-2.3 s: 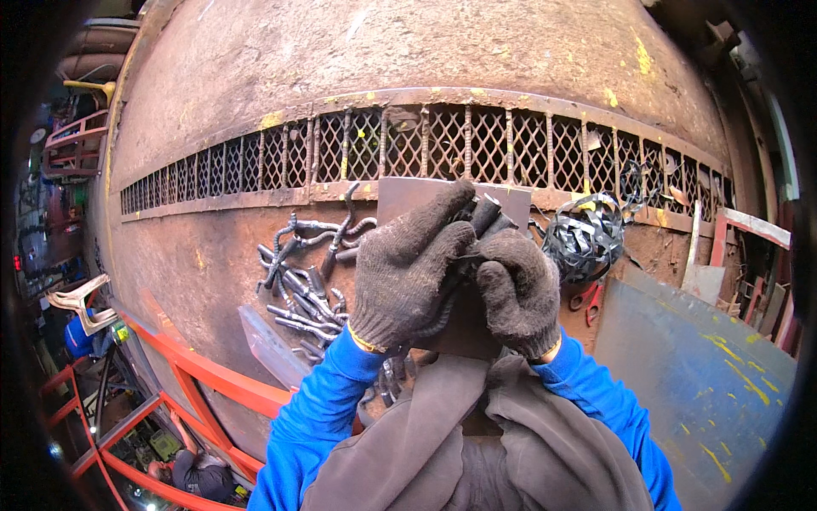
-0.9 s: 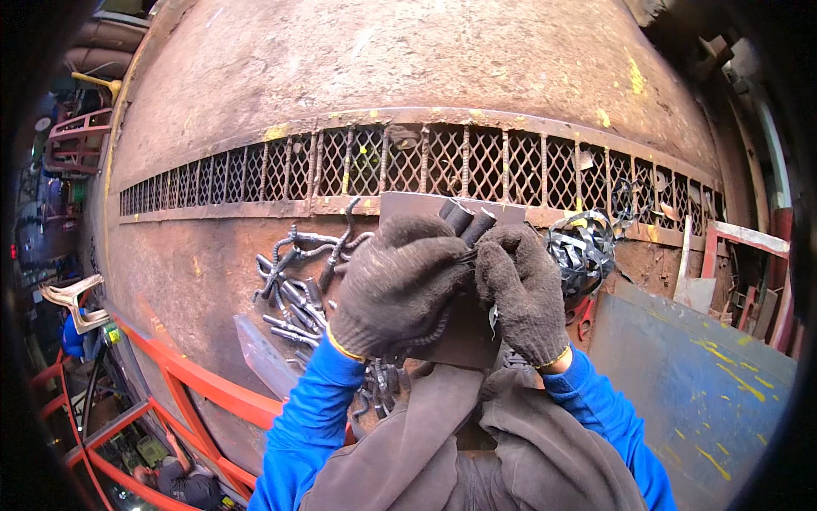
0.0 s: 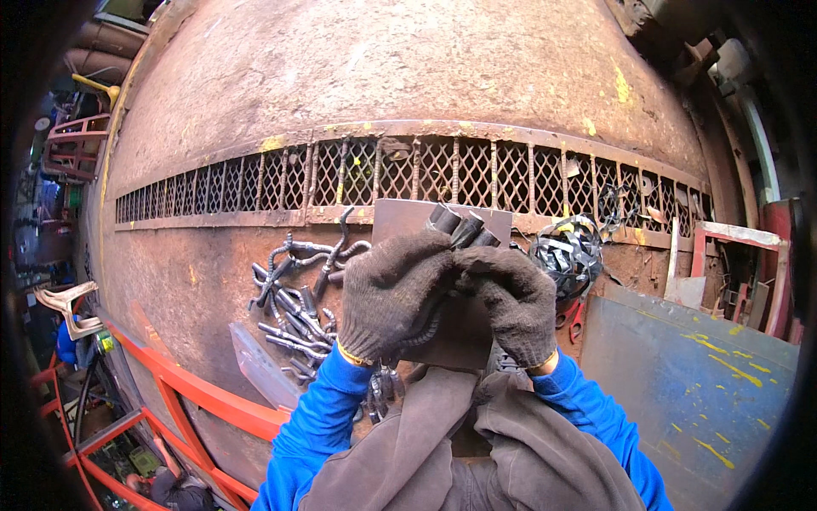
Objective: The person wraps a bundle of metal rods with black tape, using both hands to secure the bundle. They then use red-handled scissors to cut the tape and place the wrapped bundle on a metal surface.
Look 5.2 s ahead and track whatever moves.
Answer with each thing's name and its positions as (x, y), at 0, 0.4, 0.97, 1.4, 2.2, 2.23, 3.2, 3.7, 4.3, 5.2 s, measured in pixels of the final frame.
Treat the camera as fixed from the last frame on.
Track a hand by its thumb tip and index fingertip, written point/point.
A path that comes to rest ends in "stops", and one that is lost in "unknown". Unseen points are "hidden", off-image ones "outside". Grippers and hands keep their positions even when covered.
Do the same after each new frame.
bundle of bent metal rods: (440, 291) (436, 291) (437, 292) (448, 267) (450, 259) (449, 259) (441, 278) (431, 292) (426, 299) (420, 291)
left hand: (440, 277)/(444, 254) (440, 258)/(441, 240) (447, 281)/(448, 252) (454, 267)/(451, 252) (447, 275)/(453, 249) (448, 275)/(453, 249) (453, 279)/(453, 258) (414, 274)/(413, 266) (431, 235)/(435, 228) (394, 261)/(382, 231)
right hand: (474, 281)/(465, 261) (462, 276)/(458, 259) (463, 270)/(464, 252) (464, 275)/(467, 262) (467, 274)/(468, 252) (467, 276)/(467, 254) (480, 245)/(482, 245) (493, 244)/(495, 247) (459, 242)/(460, 244) (516, 202)/(510, 203)

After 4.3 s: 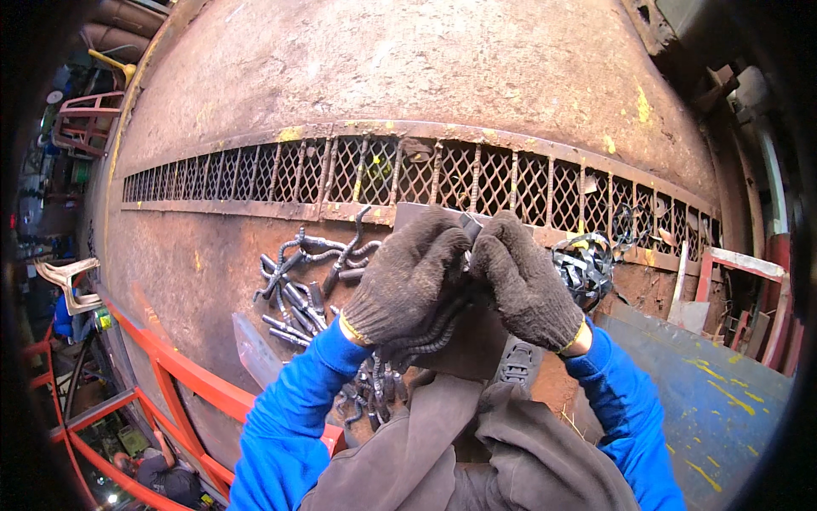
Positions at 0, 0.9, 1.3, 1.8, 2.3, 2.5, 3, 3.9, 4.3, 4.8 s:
bundle of bent metal rods: (443, 307) (437, 298) (441, 293) (445, 292) (483, 272) (477, 260) (487, 278) (467, 286) stops
tangled pile of black tape: (583, 270) (583, 270) (583, 270) (583, 270) (583, 284) (611, 289) (714, 364) (646, 307) (634, 290) (645, 294)
long strip of black tape: hidden hidden hidden hidden hidden hidden hidden hidden (581, 290) (622, 398)
left hand: (454, 244)/(457, 237) (413, 266)/(403, 235) (437, 340)/(406, 308) (474, 390)/(488, 355) (480, 276)/(509, 252) (483, 274)/(500, 234) (508, 304)/(536, 233) (543, 357)/(546, 330) (547, 340)/(556, 313) (574, 399)/(587, 372)
right hand: (482, 253)/(481, 254) (542, 218)/(535, 218) (451, 293)/(492, 284) (451, 297)/(446, 243) (571, 275)/(580, 263) (640, 271)/(644, 260) (748, 349)/(757, 318) (521, 293)/(532, 290) (634, 291)/(622, 293) (729, 325)/(722, 327)

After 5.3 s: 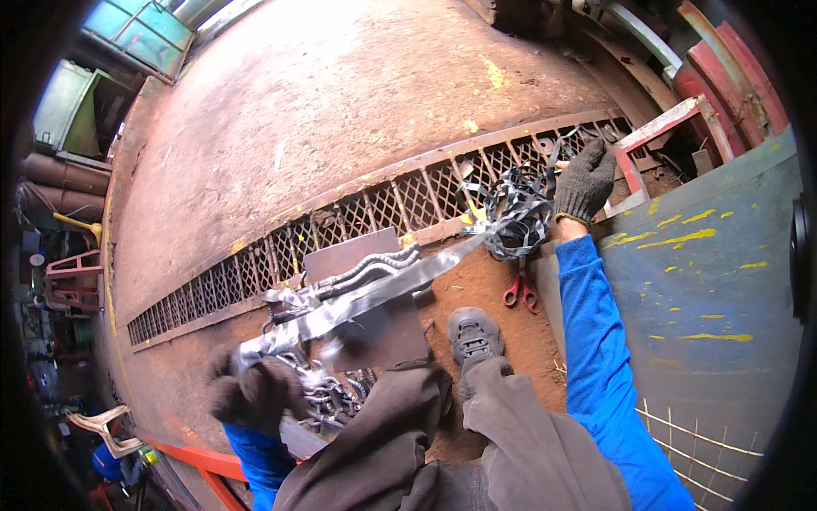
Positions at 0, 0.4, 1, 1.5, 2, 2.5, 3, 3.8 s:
tangled pile of black tape: (517, 213) (510, 217) (502, 204) (506, 223) (511, 227) (478, 211) stops
long strip of black tape: (377, 294) (259, 303) (401, 317) (461, 296) (445, 210) (450, 90) (347, 288) (304, 151)
small loop of black tape: hidden hidden hidden hidden (420, 205) (403, 208) (387, 211) (387, 211)
left hand: (225, 382)/(256, 367) (156, 372)/(171, 345) (340, 334)/(357, 342) (438, 326)/(441, 324) (427, 251)/(426, 230) (441, 180)/(387, 88) (273, 327)/(320, 362) (124, 354)/(123, 326)
right hand: (597, 141)/(594, 144) (570, 144)/(586, 154) (436, 303)/(415, 284) (553, 160)/(559, 163) (561, 169)/(563, 182) (507, 144)/(517, 104) (412, 259)/(418, 228) (569, 45)/(567, 32)

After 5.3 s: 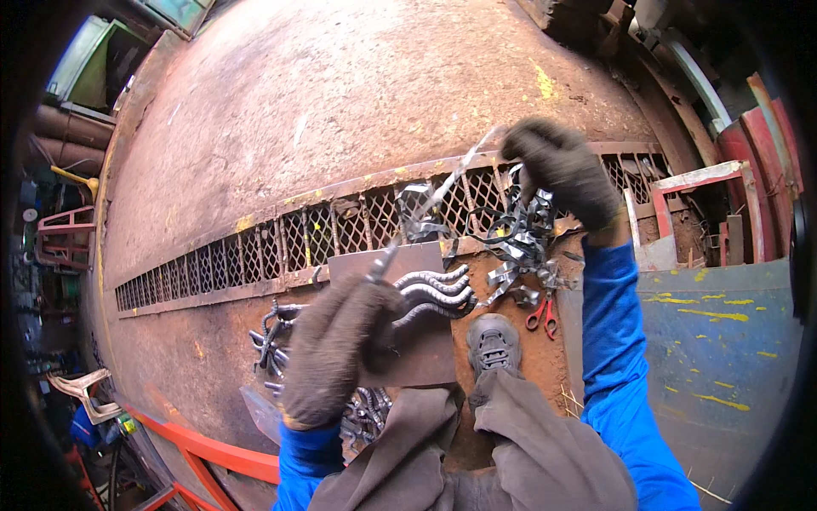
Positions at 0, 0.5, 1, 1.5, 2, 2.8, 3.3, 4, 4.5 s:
long strip of black tape: (437, 198) (425, 299) (430, 295) (437, 302) (435, 305) (440, 299) (439, 293) (436, 303) (447, 295)
left hand: (363, 293)/(384, 297) (418, 338)/(427, 339) (422, 332)/(418, 321) (445, 344)/(449, 332) (444, 327)/(436, 319) (457, 339)/(447, 327) (434, 308)/(443, 313) (429, 331)/(441, 308) (463, 327)/(461, 307)
right hand: (514, 148)/(506, 158) (453, 321)/(456, 311) (440, 346)/(443, 335) (452, 316)/(449, 323) (447, 350)/(451, 337) (450, 306)/(453, 304) (445, 311)/(443, 312) (496, 322)/(502, 317) (460, 288)/(459, 303)

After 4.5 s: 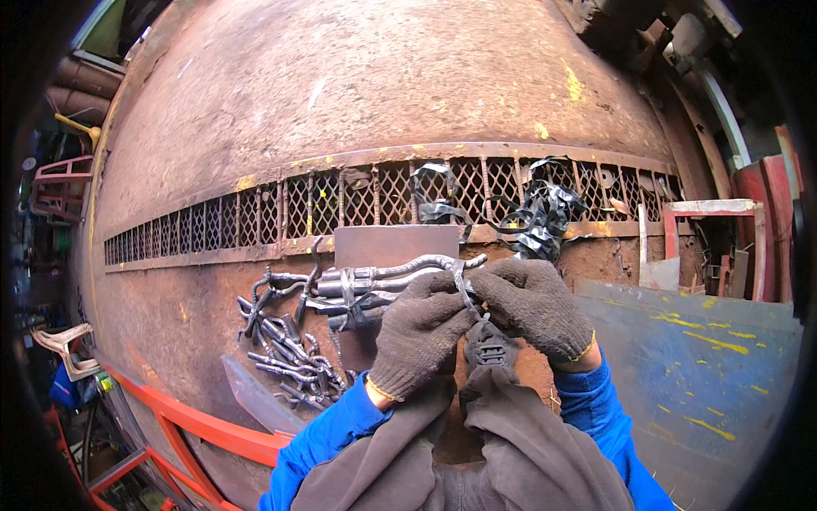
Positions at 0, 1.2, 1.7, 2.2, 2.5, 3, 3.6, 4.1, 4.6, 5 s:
left hand: (473, 320)/(474, 298) (471, 307)/(452, 287) (472, 319)/(464, 295) (463, 308)/(457, 283) (455, 308)/(460, 284) (455, 306)/(435, 274) (449, 274)/(424, 225) (444, 262)/(415, 213) (449, 325)/(445, 315) (445, 353)/(438, 356)
right hand: (480, 278)/(473, 294) (477, 298)/(474, 285) (468, 316)/(473, 301) (471, 317)/(472, 299) (466, 306)/(463, 295) (472, 305)/(460, 294) (474, 315)/(474, 303) (492, 310)/(491, 309) (470, 238)/(483, 237) (463, 208)/(471, 206)

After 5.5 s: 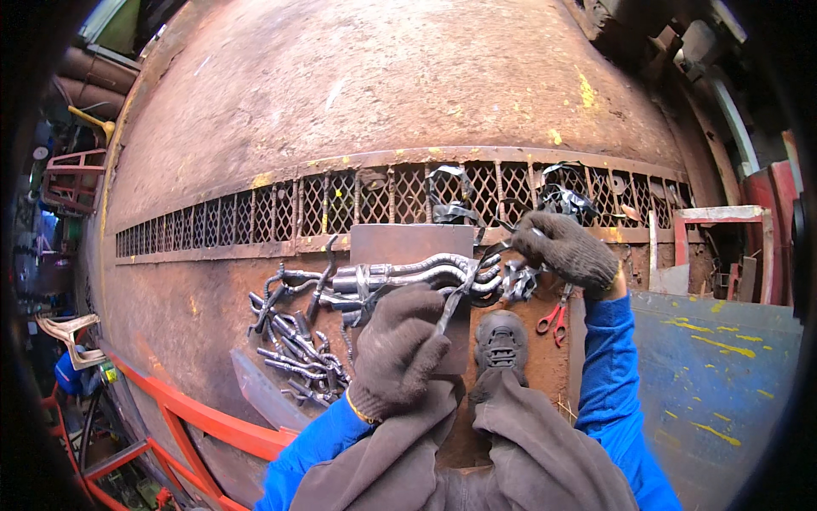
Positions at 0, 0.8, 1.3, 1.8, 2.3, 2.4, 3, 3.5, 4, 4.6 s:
long strip of black tape: (467, 281) (475, 268) (471, 276) (466, 280) (477, 278) (479, 267) (472, 268) (469, 272) (466, 275) (439, 303)
left hand: (444, 336)/(437, 330) (422, 277)/(441, 271) (451, 284)/(458, 279) (427, 312)/(447, 274) (460, 331)/(483, 308) (474, 339)/(491, 317) (418, 258)/(442, 282) (416, 259)/(429, 305) (408, 296)/(434, 326) (439, 291)/(472, 255)
right hand: (516, 235)/(522, 247) (506, 227)/(494, 219) (475, 180)/(476, 207) (495, 166)/(499, 203) (484, 167)/(488, 204) (480, 165)/(481, 200) (460, 174)/(460, 156) (449, 198)/(448, 177) (464, 202)/(457, 189) (461, 203)/(444, 224)

